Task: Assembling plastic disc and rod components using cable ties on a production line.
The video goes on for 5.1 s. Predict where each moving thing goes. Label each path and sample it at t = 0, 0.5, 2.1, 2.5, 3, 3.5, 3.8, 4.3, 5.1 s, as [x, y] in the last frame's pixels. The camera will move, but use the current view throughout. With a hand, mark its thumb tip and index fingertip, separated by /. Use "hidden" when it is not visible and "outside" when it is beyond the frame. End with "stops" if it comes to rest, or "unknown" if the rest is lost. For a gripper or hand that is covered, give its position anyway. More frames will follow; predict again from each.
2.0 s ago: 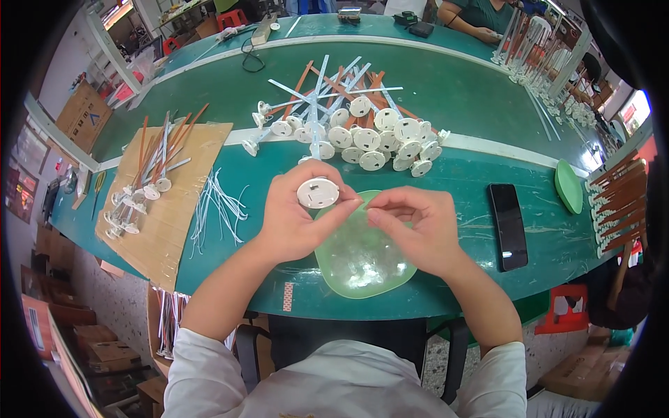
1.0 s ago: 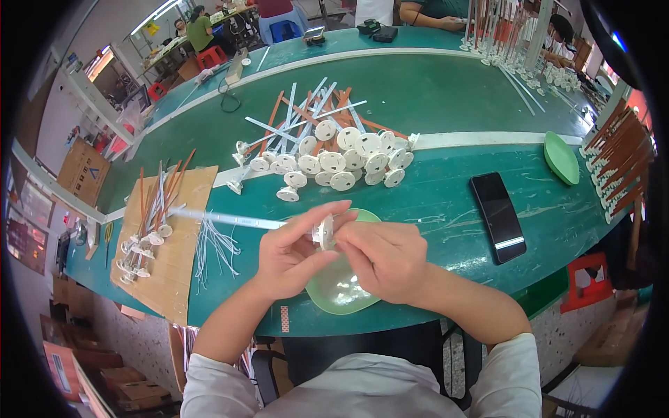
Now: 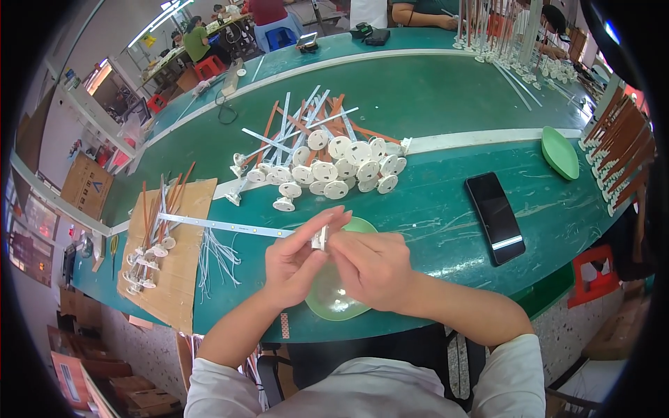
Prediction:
LED strip with white disc base: [246, 228] [127, 178] [183, 197] [178, 194] [182, 201] stops
LED strip with white disc base: hidden hidden [224, 160] [184, 181] [170, 210] [209, 182] [285, 122] [284, 141] [273, 171]
left hand: [326, 253]/[334, 209] [185, 196]/[187, 194] [234, 227]/[238, 211] [204, 225]/[207, 217] [203, 256]/[199, 244] [256, 224]/[246, 203] [308, 189]/[300, 167] [320, 232]/[307, 198] [327, 243]/[324, 218]
right hand: [339, 250]/[334, 245] [342, 247]/[353, 249] [433, 371]/[434, 369] [432, 364]/[433, 360] [446, 368]/[447, 364] [448, 369]/[453, 360] [377, 236]/[381, 211] [325, 239]/[318, 230] [330, 243]/[327, 229]

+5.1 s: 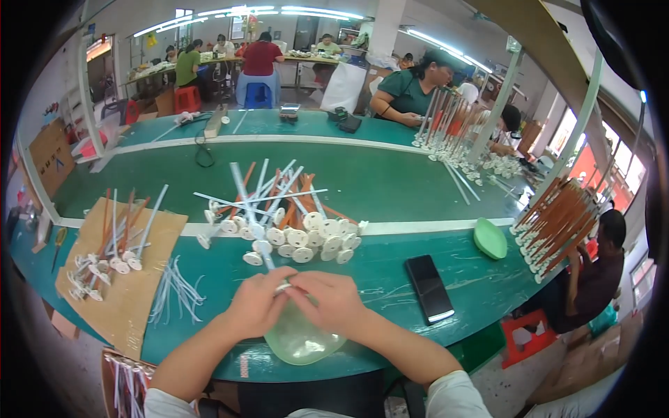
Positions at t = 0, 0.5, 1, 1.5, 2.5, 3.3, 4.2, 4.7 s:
LED strip with white disc base: [254, 225] [258, 237] [250, 243] [246, 238] [244, 237] [241, 234] [219, 264] [209, 272]
left hand: [287, 295]/[290, 273] [290, 294]/[285, 282] [289, 288]/[277, 272] [288, 294]/[275, 278] [282, 285]/[267, 274] [280, 283]/[262, 268] [279, 299]/[285, 269] [283, 306]/[288, 276]
right hand: [295, 294]/[295, 281] [309, 331]/[308, 328] [304, 297]/[301, 296] [301, 296]/[299, 287] [293, 294]/[298, 288] [295, 288]/[294, 284] [305, 290]/[303, 289] [297, 297]/[295, 291]

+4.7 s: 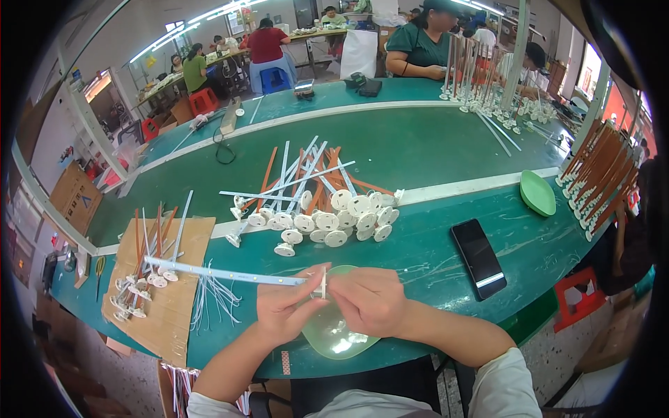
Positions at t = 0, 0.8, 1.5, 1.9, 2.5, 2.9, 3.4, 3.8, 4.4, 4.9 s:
LED strip with white disc base: [238, 276] [148, 251] hidden hidden hidden hidden hidden hidden hidden hidden
LED strip with white disc base: hidden hidden [287, 172] [310, 210] [302, 226] [304, 228] [302, 203] [304, 203] [300, 211] [283, 216]
left hand: [323, 299]/[323, 268] [153, 262]/[144, 254] [306, 196]/[301, 198] [311, 256]/[317, 242] [328, 287]/[334, 262] [328, 286]/[334, 263] [321, 291]/[315, 286] [322, 291]/[315, 283] [322, 288]/[317, 273] [320, 277]/[325, 250]
right hand: [335, 290]/[331, 285] [337, 273]/[334, 266] [330, 285]/[330, 281] [337, 263]/[339, 250] [339, 279]/[337, 270] [336, 279]/[336, 273] [336, 291]/[330, 284] [339, 291]/[331, 284] [337, 285]/[328, 278] [352, 254]/[347, 246]

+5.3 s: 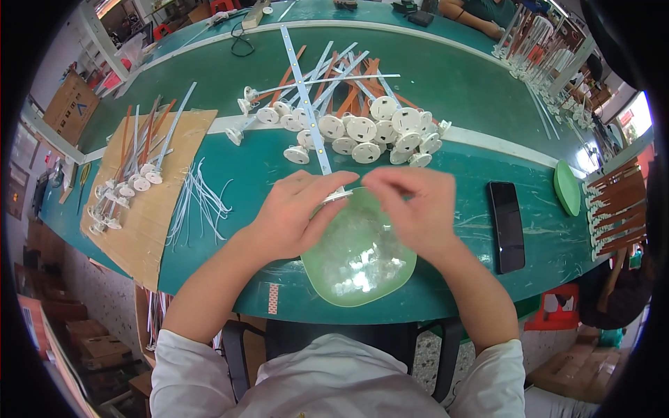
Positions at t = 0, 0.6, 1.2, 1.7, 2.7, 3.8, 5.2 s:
LED strip with white disc base: [309, 113] [313, 120] [319, 124] [283, 118] [300, 124] [295, 126] [313, 140]
left hand: [340, 203]/[354, 175] [338, 203]/[337, 190] [342, 212]/[342, 202] [323, 177]/[317, 165] [331, 189]/[330, 174] [327, 191]/[326, 163] [340, 210]/[340, 192]
right hand: [373, 185]/[371, 177] [376, 215]/[371, 201] [365, 212]/[359, 201] [384, 165]/[389, 173] [394, 160]/[392, 153] [379, 214]/[376, 202] [360, 206]/[356, 196]

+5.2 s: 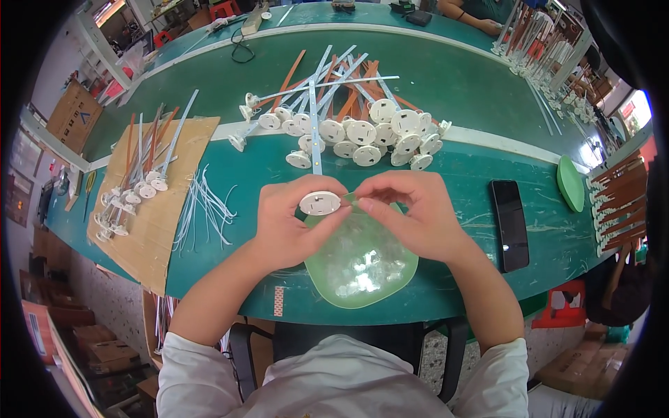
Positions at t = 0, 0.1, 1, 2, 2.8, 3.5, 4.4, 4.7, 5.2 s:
LED strip with white disc base: [315, 143] [316, 140] [260, 173] [143, 115] [142, 137] hidden hidden hidden hidden
LED strip with white disc base: [325, 84] [325, 84] [325, 84] [325, 84] [325, 84] [328, 69] [341, 111] [326, 116] [329, 128]
left hand: [343, 211]/[343, 193] [343, 211]/[343, 193] [334, 211]/[346, 161] [225, 124]/[223, 113] [159, 159]/[168, 142] [258, 119]/[257, 107] [340, 210]/[328, 206] [340, 204]/[320, 200] [326, 206]/[325, 205]
right hand: [362, 207]/[359, 197] [365, 208]/[363, 198] [370, 202]/[370, 198] [367, 193]/[369, 182] [356, 204]/[357, 199] [354, 210]/[352, 206] [359, 211]/[361, 194] [362, 200]/[362, 192] [360, 219]/[361, 214]

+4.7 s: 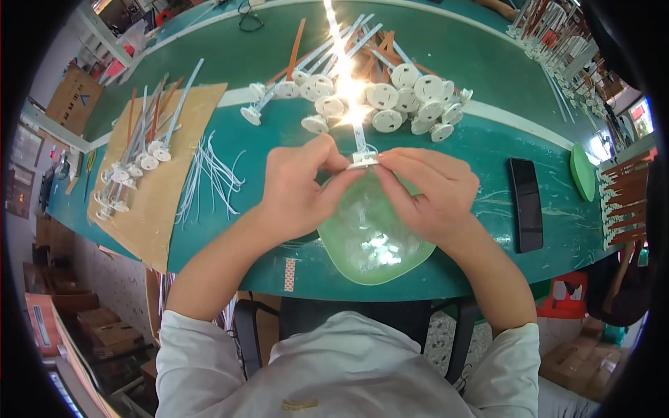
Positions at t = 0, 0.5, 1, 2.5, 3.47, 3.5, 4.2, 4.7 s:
LED strip with white disc base: [346, 78] [351, 90] [322, 88] [308, 107] [317, 93] [316, 87] [265, 156] [262, 156]
left hand: [358, 172]/[336, 168] [344, 173]/[344, 171] [354, 178]/[377, 159] [356, 183]/[360, 140] [368, 213]/[376, 162] [369, 212]/[378, 155] [350, 200]/[361, 140] [350, 206]/[362, 152]
right hand: [383, 168]/[384, 159] [381, 188]/[384, 181] [375, 181]/[376, 167] [375, 182]/[374, 175] [400, 155]/[397, 147] [399, 155]/[397, 147] [381, 185]/[388, 180] [369, 193]/[374, 186]

